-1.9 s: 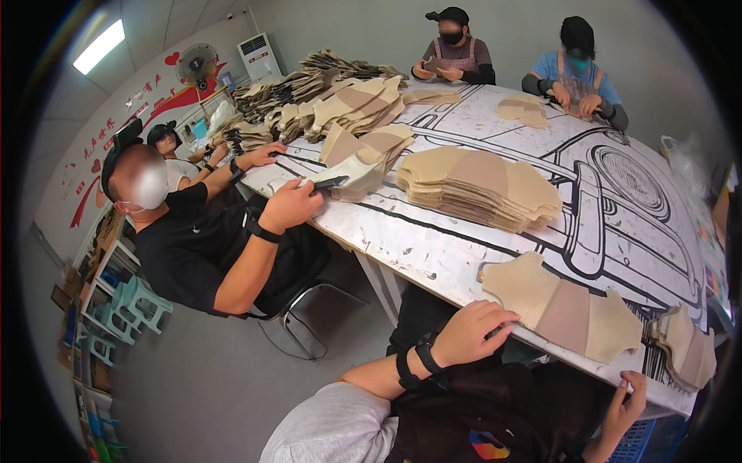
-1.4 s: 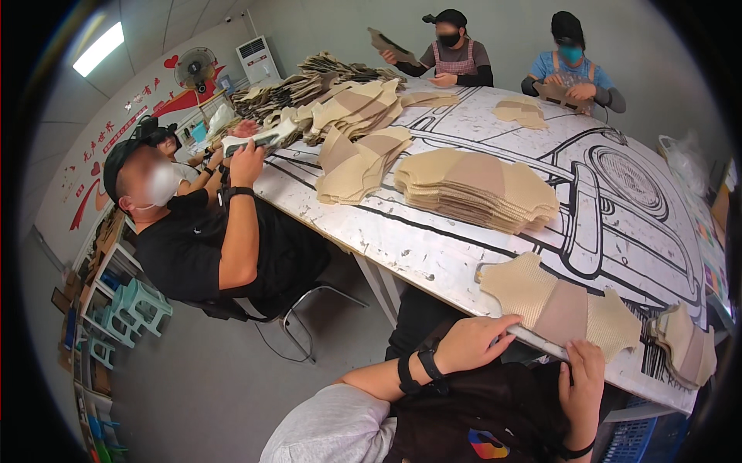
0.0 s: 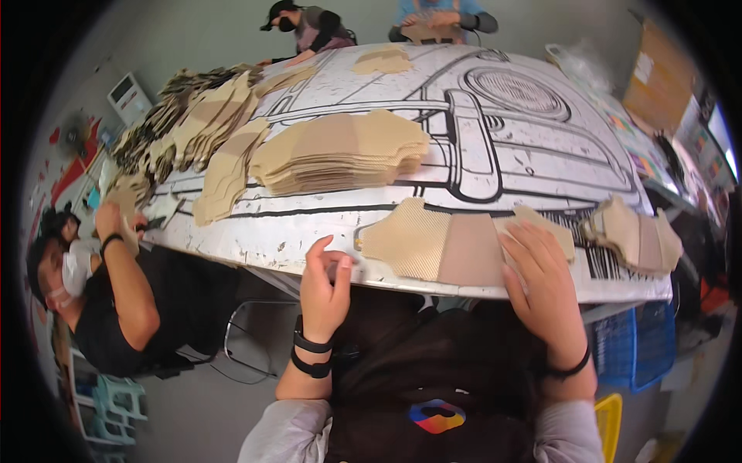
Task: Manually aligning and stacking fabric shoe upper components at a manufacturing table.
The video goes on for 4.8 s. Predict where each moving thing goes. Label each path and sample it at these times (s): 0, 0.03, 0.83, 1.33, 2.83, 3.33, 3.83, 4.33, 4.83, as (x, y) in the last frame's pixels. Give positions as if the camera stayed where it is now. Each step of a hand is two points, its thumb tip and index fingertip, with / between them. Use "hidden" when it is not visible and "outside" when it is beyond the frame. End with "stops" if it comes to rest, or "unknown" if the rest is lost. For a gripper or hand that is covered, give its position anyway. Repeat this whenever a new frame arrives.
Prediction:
beige mesh shoe upper with brown band: (468, 247) (470, 243) (461, 254) (408, 288) (415, 320) (416, 305) (421, 295) (413, 320) (410, 316)
left hand: (343, 259)/(326, 233) (355, 259)/(335, 232) (443, 301)/(356, 286) (395, 306)/(385, 267) (424, 328)/(419, 311) (405, 307)/(416, 304) (405, 333)/(424, 324) (417, 324)/(414, 313) (414, 325)/(416, 315)
right hand: (519, 271)/(516, 234) (506, 263)/(501, 226) (488, 266)/(511, 221) (440, 315)/(445, 271) (433, 328)/(429, 309) (441, 314)/(440, 297) (454, 293)/(456, 276) (435, 330)/(428, 310) (432, 326)/(427, 307)

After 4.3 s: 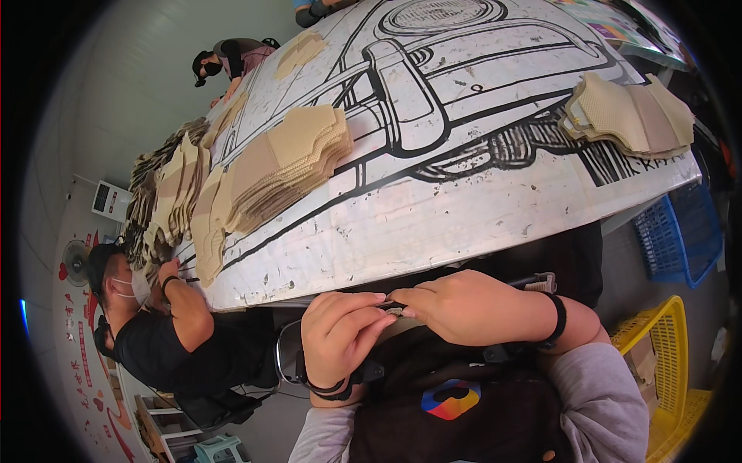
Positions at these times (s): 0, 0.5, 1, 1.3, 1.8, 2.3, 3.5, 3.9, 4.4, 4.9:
beige mesh shoe upper with brown band: (394, 313) (392, 309) (392, 317) (387, 317) (398, 295) (409, 352) (426, 321) (421, 320) (414, 318) (408, 316)
left hand: (393, 319)/(380, 312) (391, 320)/(382, 314) (390, 316)/(379, 306) (404, 325)/(383, 303) (410, 326)/(388, 316) (375, 386)/(381, 353) (381, 332)/(375, 311) (386, 353)/(375, 329) (378, 330)/(369, 305) (354, 340)/(345, 330)
right hand: (414, 318)/(403, 299) (413, 314)/(404, 295) (404, 332)/(401, 302) (404, 324)/(410, 306) (422, 301)/(406, 283) (447, 330)/(428, 315) (455, 315)/(447, 294) (381, 347)/(383, 330) (381, 337)/(377, 300) (437, 361)/(420, 305)

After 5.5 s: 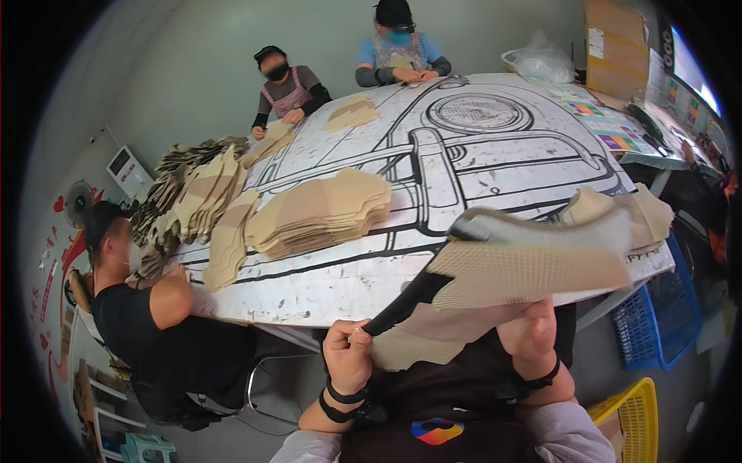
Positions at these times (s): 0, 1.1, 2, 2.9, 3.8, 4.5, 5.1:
beige mesh shoe upper with brown band: (487, 284) (502, 332) (454, 340) (376, 302) (624, 216) (624, 213) (626, 222)
left hand: (359, 335)/(360, 324) (449, 375)/(452, 334) (420, 361)/(422, 340) (245, 313)/(257, 280) (298, 312)/(279, 277) (307, 314)/(289, 278) (309, 301)/(306, 259)
right hand: (536, 322)/(523, 255) (521, 304)/(533, 300) (483, 322)/(485, 313) (422, 348)/(402, 344) (620, 250)/(614, 220) (618, 248)/(609, 218) (564, 209)/(553, 165)

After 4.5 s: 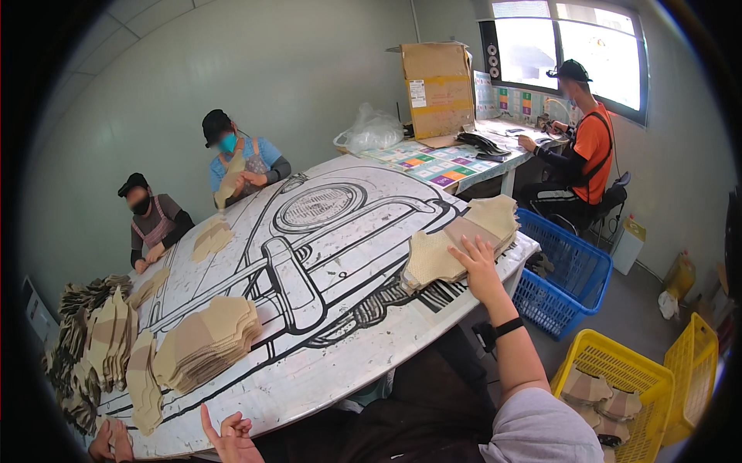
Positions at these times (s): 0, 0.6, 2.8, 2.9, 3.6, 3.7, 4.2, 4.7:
left hand: (227, 431)/(200, 405) (221, 417)/(205, 384) (241, 430)/(263, 425) (230, 443)/(255, 442) outside (196, 445)/(233, 452) (209, 453)/(234, 443) (173, 453)/(196, 451)
right hand: (473, 266)/(452, 248) (390, 269)/(364, 240) unknown

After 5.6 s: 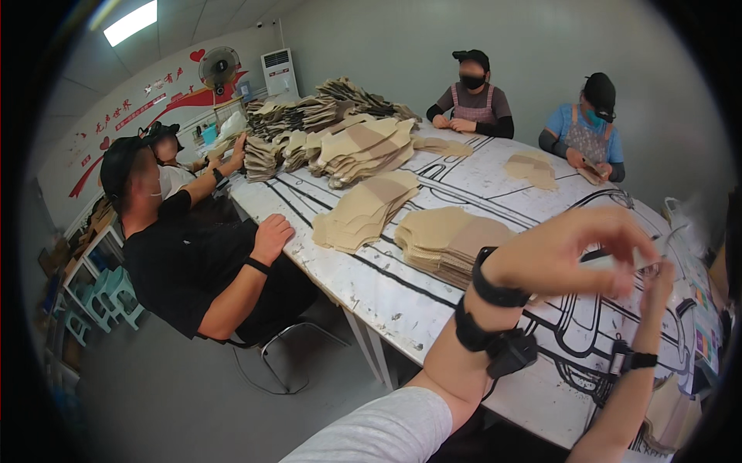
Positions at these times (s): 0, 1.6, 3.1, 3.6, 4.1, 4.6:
white shoe upper with black strip: (661, 249) (295, 126) (295, 126) (295, 126) hidden hidden
left hand: (619, 298)/(641, 259) (490, 172)/(474, 146) (665, 357)/(668, 347) (654, 360)/(659, 350) (605, 400)/(609, 390) (574, 434)/(571, 421)
right hand: (663, 265)/(661, 259) (712, 278)/(699, 272) (671, 357)/(681, 336) (660, 360)/(666, 343) (611, 402)/(615, 383) (580, 431)/(590, 412)

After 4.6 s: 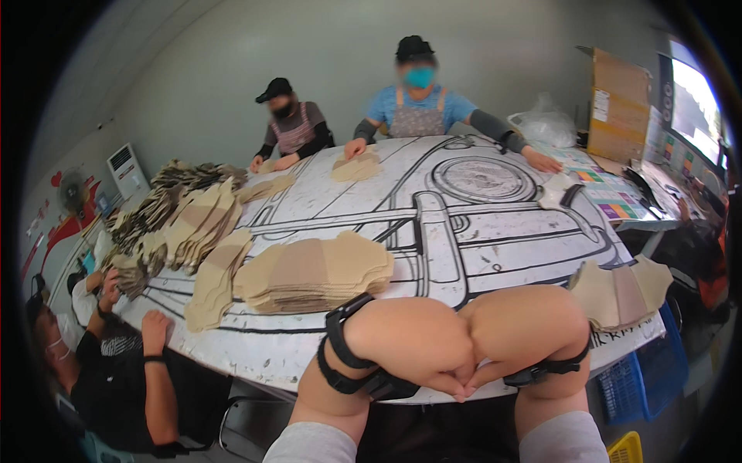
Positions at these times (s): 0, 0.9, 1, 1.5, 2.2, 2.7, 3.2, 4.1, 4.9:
left hand: (461, 399)/(455, 386) outside outside outside outside outside (369, 451)/outside (438, 427)/(450, 454) (475, 403)/(463, 430)
right hand: (473, 390)/(480, 365) (544, 462)/(538, 430) outside/(533, 438) outside/(528, 444) outside/(522, 441) outside/(530, 441) outside/(537, 438) (533, 462)/(536, 440) outside/(539, 444)

